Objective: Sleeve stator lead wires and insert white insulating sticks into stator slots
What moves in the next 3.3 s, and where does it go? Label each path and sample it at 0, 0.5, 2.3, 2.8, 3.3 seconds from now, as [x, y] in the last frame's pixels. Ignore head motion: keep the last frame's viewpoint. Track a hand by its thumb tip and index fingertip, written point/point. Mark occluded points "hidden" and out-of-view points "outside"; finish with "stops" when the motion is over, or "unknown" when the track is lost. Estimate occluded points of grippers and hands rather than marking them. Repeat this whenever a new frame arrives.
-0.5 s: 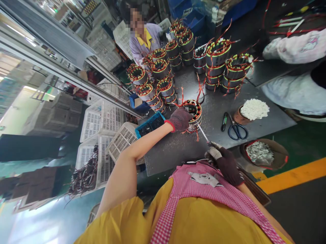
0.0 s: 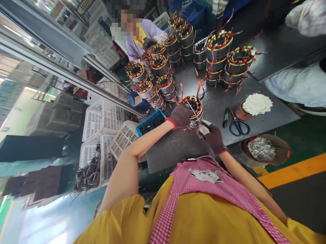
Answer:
thin metal pick tool: [197, 119] [211, 132] [212, 126] [212, 127] [213, 129]
right hand: [199, 126]/[196, 125] [215, 140]/[213, 137] [216, 131]/[213, 130] unknown

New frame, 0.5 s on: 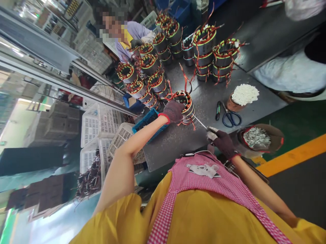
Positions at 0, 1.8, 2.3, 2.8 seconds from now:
right hand: [208, 133]/[206, 130] [209, 125]/[207, 124] unknown

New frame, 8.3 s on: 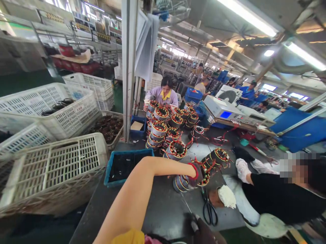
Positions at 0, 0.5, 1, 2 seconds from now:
thin metal pick tool: hidden hidden [214, 211] [213, 189]

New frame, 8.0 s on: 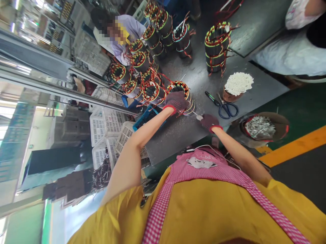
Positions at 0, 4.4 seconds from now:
thin metal pick tool: [197, 116] [218, 106]
stack of wound stators: [181, 98] [176, 77]
stack of wound stators: [217, 49] [205, 86]
left hand: [185, 104]/[180, 100] [202, 95]/[201, 93]
right hand: [195, 118]/[196, 123] [220, 110]/[214, 117]

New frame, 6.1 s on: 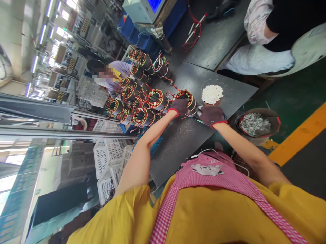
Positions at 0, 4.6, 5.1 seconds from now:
stack of wound stators: [186, 103] [160, 147] [148, 167]
left hand: [186, 112]/[186, 107] [165, 160]/[164, 157] [143, 181]/[144, 175]

